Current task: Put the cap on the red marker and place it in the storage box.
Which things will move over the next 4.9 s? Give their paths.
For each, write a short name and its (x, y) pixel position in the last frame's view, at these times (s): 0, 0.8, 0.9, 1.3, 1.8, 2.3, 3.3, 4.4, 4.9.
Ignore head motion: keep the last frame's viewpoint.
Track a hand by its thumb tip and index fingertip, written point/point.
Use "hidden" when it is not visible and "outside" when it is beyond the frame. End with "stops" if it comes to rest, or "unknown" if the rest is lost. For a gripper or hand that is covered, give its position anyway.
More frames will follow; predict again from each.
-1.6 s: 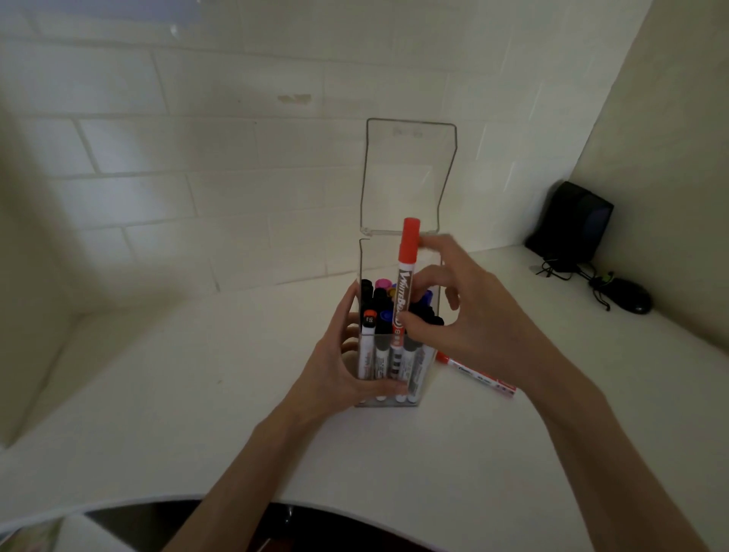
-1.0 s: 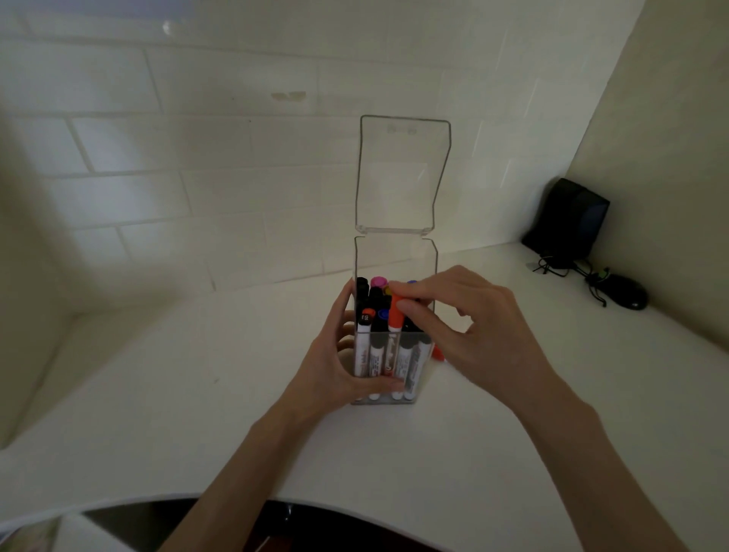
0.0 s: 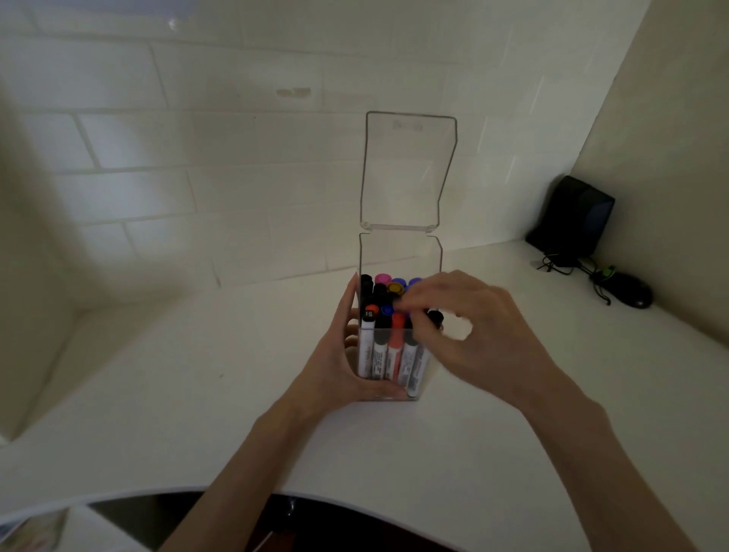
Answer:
red-capped whiteboard marker: hidden (470, 330) (498, 302) (457, 243) (435, 249) (435, 224) (378, 252) (375, 284) (377, 290)
right hand: (415, 313)/(400, 300) (458, 324)/(467, 328) (506, 285)/(512, 275) (463, 230)/(486, 182) (433, 232)/(442, 183) (442, 211)/(476, 175) (374, 232)/(362, 188) (368, 275)/(378, 279) (492, 285)/(467, 281)

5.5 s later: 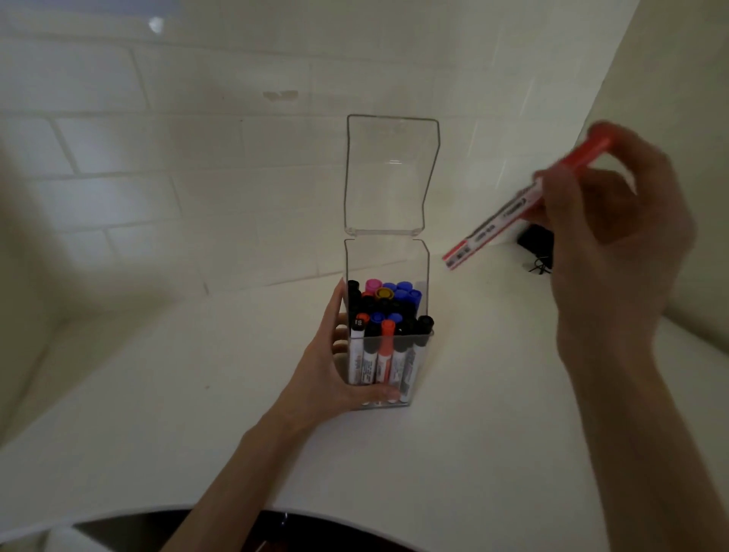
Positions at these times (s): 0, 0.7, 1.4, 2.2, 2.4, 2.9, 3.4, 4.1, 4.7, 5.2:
red-capped marker with red stripe: (524, 200) (404, 263) (423, 292) (419, 308) (419, 308) (411, 303) (419, 291) (414, 296) (411, 301) (452, 213)
left hand: (387, 393)/(345, 287) (390, 389)/(346, 287) (388, 390)/(343, 288) (389, 388)/(347, 290) (387, 387)/(343, 289) (386, 386)/(350, 303) stops
right hand: (553, 173)/(581, 142) (395, 238)/(388, 196) (411, 273)/(443, 254) (421, 286)/(422, 285) (416, 288)/(418, 288) (416, 280)/(408, 283) (385, 284)/(374, 262) (389, 279)/(361, 273) (406, 281)/(413, 281) (501, 139)/(489, 139)

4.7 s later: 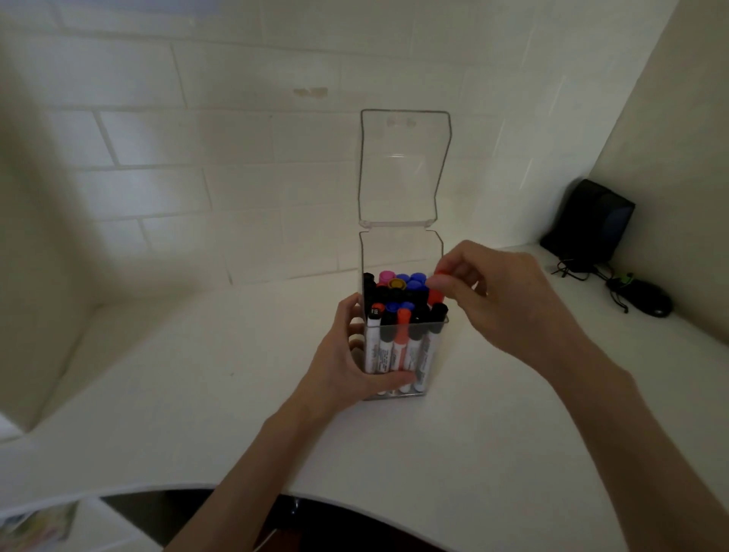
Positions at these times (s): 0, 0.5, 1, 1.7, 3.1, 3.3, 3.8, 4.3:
clear plastic storage box with hinged lid: (400, 319) (405, 322) (383, 298) (402, 306) (424, 326) (413, 324) (412, 330) (413, 331)
red-capped whiteboard marker: (399, 347) (399, 347) (389, 334) (407, 342) (416, 360) stops
red-capped marker with red stripe: (434, 297) (482, 210) (519, 233) (498, 221) (511, 270) (524, 264) (494, 301) (481, 318)
left hand: (409, 376)/(372, 297) (411, 377)/(375, 296) (402, 360)/(369, 308) (418, 364)/(382, 299) (414, 279)/(402, 221) (395, 186)/(418, 224) (394, 128)/(415, 217) (391, 157)/(412, 225)
right hand: (430, 277)/(438, 278) (537, 137)/(524, 137) (594, 162)/(571, 166) (579, 161)/(563, 163) (565, 201)/(538, 205) (579, 198)/(551, 202) (437, 297)/(435, 284) (431, 324)/(411, 287)

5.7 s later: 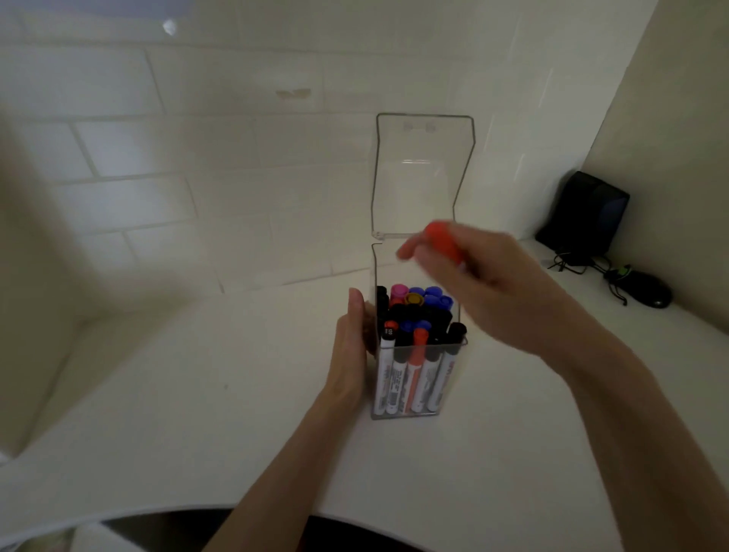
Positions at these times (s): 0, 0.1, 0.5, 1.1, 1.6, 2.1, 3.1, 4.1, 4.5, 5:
clear plastic storage box with hinged lid: (415, 337) (415, 338) (416, 339) (416, 338) (416, 338) (415, 339) (416, 338) (415, 337) (416, 336) (421, 323)
red-capped marker with red stripe: (450, 249) (470, 240) (414, 237) (398, 253) (394, 254) (400, 258) (388, 281) (389, 293) stops
left hand: (361, 286)/(416, 305) (357, 289)/(412, 304) (363, 287)/(402, 305) (356, 288)/(399, 301) (363, 290)/(398, 307) (359, 294)/(400, 305) (362, 289)/(401, 300) (368, 287)/(397, 299) (365, 211)/(390, 214) (381, 216)/(412, 203)
right hand: (419, 250)/(402, 260) (456, 190)/(429, 212) (408, 204)/(412, 229) (389, 236)/(404, 213) (387, 232)/(410, 204) (389, 236)/(405, 205) (388, 236)/(394, 225) (433, 276)/(396, 271) (478, 229)/(480, 204) (482, 197)/(425, 199)

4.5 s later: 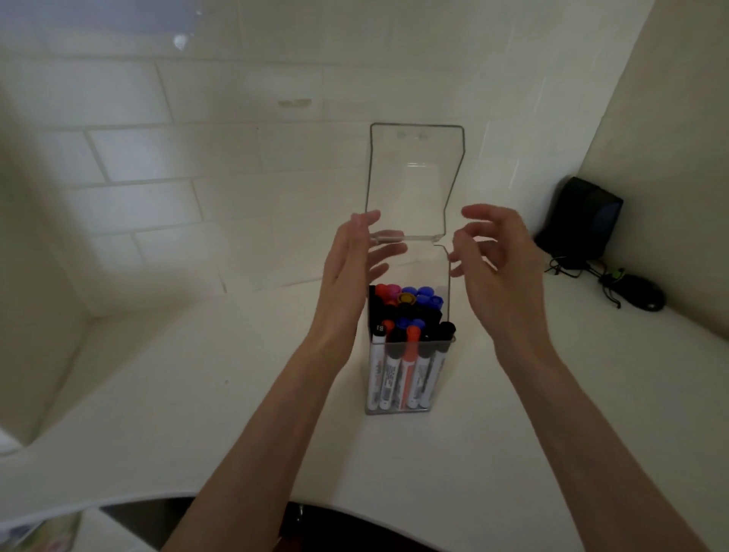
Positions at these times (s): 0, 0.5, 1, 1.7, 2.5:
clear plastic storage box with hinged lid: (407, 333) (410, 320) (409, 326) (329, 266) (321, 244)
red-capped whiteboard marker: (408, 366) (408, 366) (408, 366) (333, 292) (326, 269)
red-capped marker with red stripe: (382, 293) (382, 293) (382, 293) (306, 235) (301, 219)
left hand: (358, 215)/(383, 218) (372, 219)/(402, 208) (397, 283)/(363, 224) (325, 306)/(291, 262) (318, 292)/(292, 269)
right hand: (464, 232)/(466, 209) (467, 201)/(414, 204) (450, 265)/(449, 223) (350, 294)/(355, 269) (376, 354)/(363, 342)

